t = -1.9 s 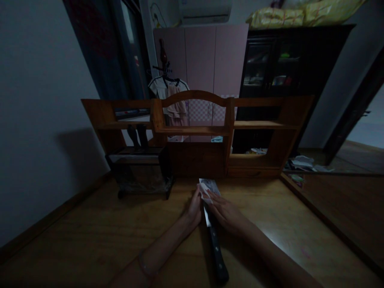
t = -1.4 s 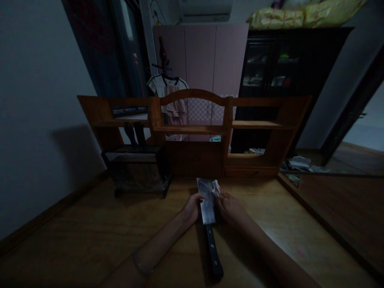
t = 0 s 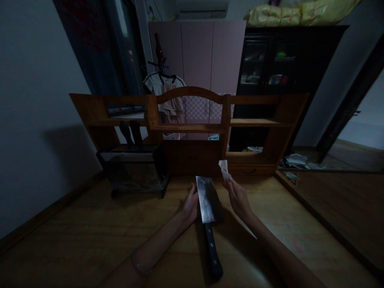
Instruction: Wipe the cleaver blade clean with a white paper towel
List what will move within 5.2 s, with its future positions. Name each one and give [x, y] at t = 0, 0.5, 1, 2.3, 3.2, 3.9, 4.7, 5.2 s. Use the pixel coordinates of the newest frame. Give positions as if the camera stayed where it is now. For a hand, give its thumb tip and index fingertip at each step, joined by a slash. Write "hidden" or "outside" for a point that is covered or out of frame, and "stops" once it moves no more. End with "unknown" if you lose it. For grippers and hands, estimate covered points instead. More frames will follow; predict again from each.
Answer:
white paper towel: [224, 170] [200, 189] [213, 181] [202, 188] [201, 187] [201, 187] [199, 190] [216, 177]
right hand: [228, 182]/[222, 172] [205, 203]/[198, 191] [215, 192]/[210, 183] [207, 199]/[200, 189] [208, 200]/[201, 188] [207, 200]/[200, 190] [205, 202]/[197, 190] [217, 190]/[212, 181]

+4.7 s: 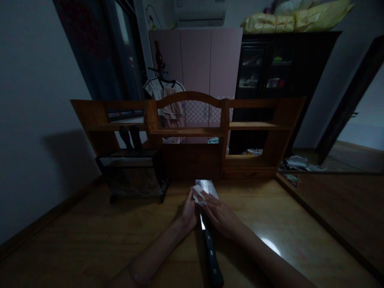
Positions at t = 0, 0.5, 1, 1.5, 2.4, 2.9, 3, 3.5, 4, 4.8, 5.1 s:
white paper towel: [199, 194] [216, 181] [204, 193] [217, 182] [217, 187] [199, 194] [202, 192] [213, 189] [203, 188] [220, 188] [209, 185]
left hand: [195, 189]/[209, 191] [196, 188]/[212, 190] [196, 188]/[212, 192] [196, 188]/[212, 190] [196, 188]/[212, 190] [197, 189]/[211, 192] [197, 189]/[211, 190] [199, 188]/[213, 190] [211, 207]/[212, 201] [213, 211]/[214, 201] [213, 210]/[213, 201]
right hand: [205, 207]/[197, 195] [217, 194]/[212, 185] [208, 204]/[200, 194] [218, 197]/[213, 186] [218, 198]/[215, 189] [206, 209]/[196, 197] [207, 208]/[199, 197] [215, 199]/[210, 190] [210, 203]/[203, 191] [222, 193]/[217, 193] [214, 197]/[208, 187]

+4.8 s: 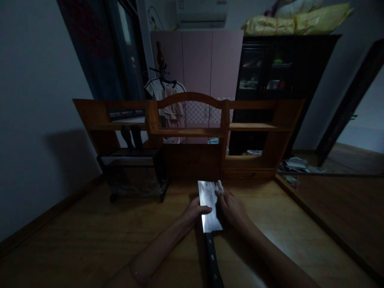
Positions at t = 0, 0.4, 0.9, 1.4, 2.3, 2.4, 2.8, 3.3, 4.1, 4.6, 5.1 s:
steel cleaver with black handle: [210, 224] [209, 225] [209, 225] [210, 225] [211, 228] [211, 229] [211, 231] stops
white paper towel: [220, 188] [208, 185] [209, 187] [221, 177] [214, 188] [220, 188] [207, 184] [211, 185] [216, 189] [202, 187] [210, 187]
left hand: [212, 210]/[213, 201] [212, 210]/[213, 200] [212, 202]/[213, 197] [211, 203]/[213, 201] [214, 206]/[215, 204] [214, 206]/[216, 205] [216, 208]/[217, 207] [215, 209]/[217, 209] stops
right hand: [221, 193]/[217, 193] [214, 197]/[207, 186] [212, 198]/[207, 189] [224, 190]/[219, 179] [216, 197]/[212, 193] [219, 194]/[215, 192] [212, 198]/[206, 186] [215, 196]/[209, 187] [218, 196]/[216, 199] [210, 200]/[203, 188] [214, 196]/[208, 190]

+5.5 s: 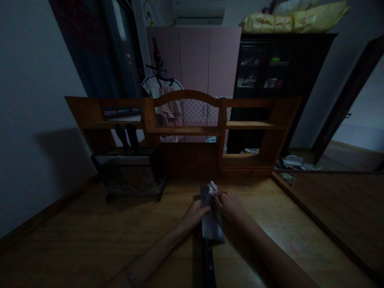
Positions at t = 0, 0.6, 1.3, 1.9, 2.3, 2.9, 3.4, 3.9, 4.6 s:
white paper towel: [212, 188] [204, 188] [205, 185] [211, 188] [214, 183] [210, 186] [212, 179] [203, 182] [212, 187]
right hand: [215, 196]/[214, 197] [208, 199]/[203, 191] [210, 198]/[203, 187] [214, 197]/[211, 198] [216, 193]/[212, 190] [212, 195]/[209, 192] [215, 192]/[210, 182] [209, 196]/[203, 184] [215, 195]/[211, 194]

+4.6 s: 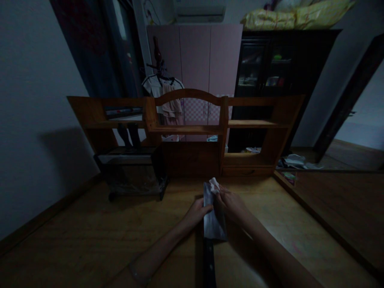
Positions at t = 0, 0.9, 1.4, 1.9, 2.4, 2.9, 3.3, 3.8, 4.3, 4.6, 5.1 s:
steel cleaver with black handle: [212, 229] [211, 230] [212, 229] [210, 227] [208, 222] [205, 223] [208, 222] [205, 222] [205, 216] [205, 215] [201, 218]
white paper towel: [214, 186] [209, 184] [222, 179] [202, 184] [216, 180] [199, 191] [212, 186] [198, 190] [210, 186] [213, 181] [197, 195]
left hand: [214, 207]/[215, 207] [215, 206]/[216, 205] [214, 205]/[216, 203] [214, 202]/[214, 197] [209, 194]/[210, 191] [197, 187]/[210, 189] [200, 187]/[215, 190] [197, 187]/[216, 192] [195, 185]/[212, 188] [196, 184]/[210, 186] [193, 187]/[208, 193]
right hand: [217, 194]/[213, 193] [212, 196]/[206, 186] [223, 189]/[221, 183] [210, 199]/[203, 187] [218, 190]/[214, 181] [207, 204]/[199, 192] [215, 195]/[212, 195] [206, 204]/[197, 193] [214, 195]/[209, 194] [216, 191]/[211, 184] [205, 208]/[195, 198]

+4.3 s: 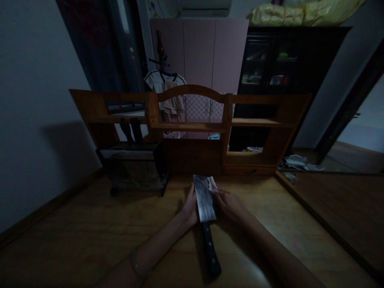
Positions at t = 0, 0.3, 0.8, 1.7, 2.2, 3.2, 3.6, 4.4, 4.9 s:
white paper towel: [212, 184] [215, 179] [199, 193] [206, 184] [201, 193] [199, 196] [212, 193] [205, 198] [212, 188]
left hand: [197, 183]/[214, 186] [197, 182]/[212, 184] [195, 184]/[209, 191] [198, 185]/[209, 187] [199, 186]/[208, 190] [198, 189]/[205, 192] stops
right hand: [215, 193]/[210, 192] [218, 189]/[212, 182] [206, 205]/[197, 196] [212, 197]/[205, 186] [206, 204]/[202, 202] [206, 208]/[200, 206] [214, 202]/[218, 207] [210, 209]/[216, 214] [219, 194]/[217, 200]

